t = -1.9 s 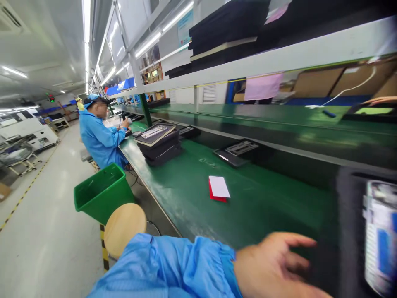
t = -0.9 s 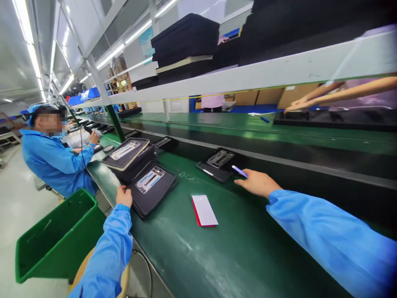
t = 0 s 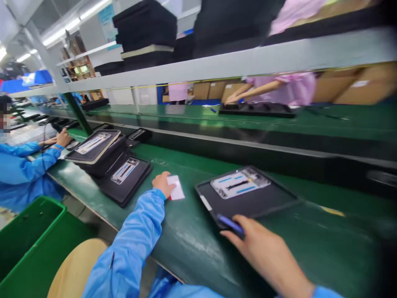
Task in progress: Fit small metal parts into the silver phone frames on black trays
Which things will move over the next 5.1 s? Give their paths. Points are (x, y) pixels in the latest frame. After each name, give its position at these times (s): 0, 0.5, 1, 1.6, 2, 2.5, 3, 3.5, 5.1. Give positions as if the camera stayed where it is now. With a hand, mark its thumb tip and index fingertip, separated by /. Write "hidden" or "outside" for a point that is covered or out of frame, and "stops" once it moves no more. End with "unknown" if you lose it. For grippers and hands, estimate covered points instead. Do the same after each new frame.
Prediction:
black tray with silver phone frame: (245, 195) (248, 243) (273, 275) stops
white and red sticker sheet: (176, 188) (192, 220) (237, 265) (236, 258) (234, 266) (234, 269) (230, 257) (180, 200) (177, 195)
blue tweezers: (230, 223) (246, 268) (366, 269) (302, 266) (296, 253) (296, 250) (309, 244) (264, 232) outside
left hand: (178, 184)/(173, 174) (189, 201)/(187, 197) (247, 246)/(244, 240) (251, 244)/(243, 248) (252, 248)/(246, 251) (254, 252)/(243, 250) (237, 230)/(230, 230) (180, 186)/(176, 186) (217, 216)/(219, 212)
right hand: (225, 226)/(232, 218) (251, 267)/(254, 270) (336, 251)/(299, 243) (269, 250)/(262, 249) (260, 238)/(254, 241) (259, 235)/(253, 242) (273, 231)/(265, 237) (241, 228)/(245, 246) outside

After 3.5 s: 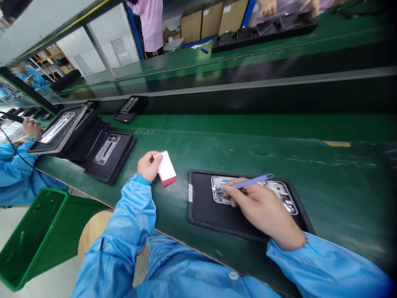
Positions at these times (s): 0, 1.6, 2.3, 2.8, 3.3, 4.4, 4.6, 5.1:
blue tweezers: (249, 182) outside outside outside hidden (312, 270) (318, 289) (298, 220)
small metal part: hidden hidden hidden hidden hidden (331, 247) (283, 244) hidden
left hand: (163, 155)/(161, 155) (204, 175)/(207, 170) (225, 180)/(228, 181) (225, 179)/(227, 181) (237, 180)/(240, 181) (282, 243)/(276, 228) (276, 242)/(271, 229) (256, 201)/(252, 183)
right hand: (225, 183)/(230, 197) outside outside outside unknown

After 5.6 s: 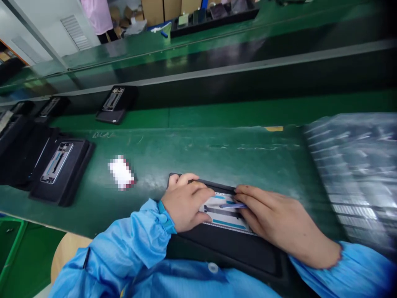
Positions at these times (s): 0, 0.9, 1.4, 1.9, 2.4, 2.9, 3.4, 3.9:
blue tweezers: (234, 205) (232, 205) (231, 192) (241, 188) (235, 180) (234, 185) (230, 191) (233, 189)
right hand: (242, 202)/(235, 196) (238, 200)/(231, 196) (236, 195)/(229, 191) (231, 190)/(228, 189) (225, 188)/(229, 189) (226, 191)/(225, 188) (231, 191)/(227, 191) (230, 191)/(224, 189)

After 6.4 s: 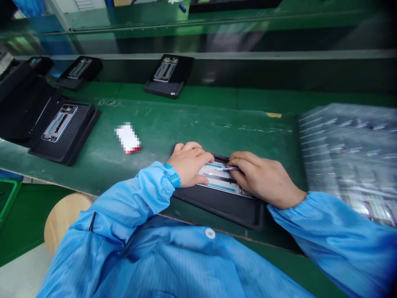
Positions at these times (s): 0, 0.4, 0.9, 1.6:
blue tweezers: (230, 168) (227, 170) (251, 167) (272, 165)
right hand: (232, 167)/(227, 164) (231, 166)/(227, 164) (248, 169)/(239, 163) (245, 163)/(240, 169)

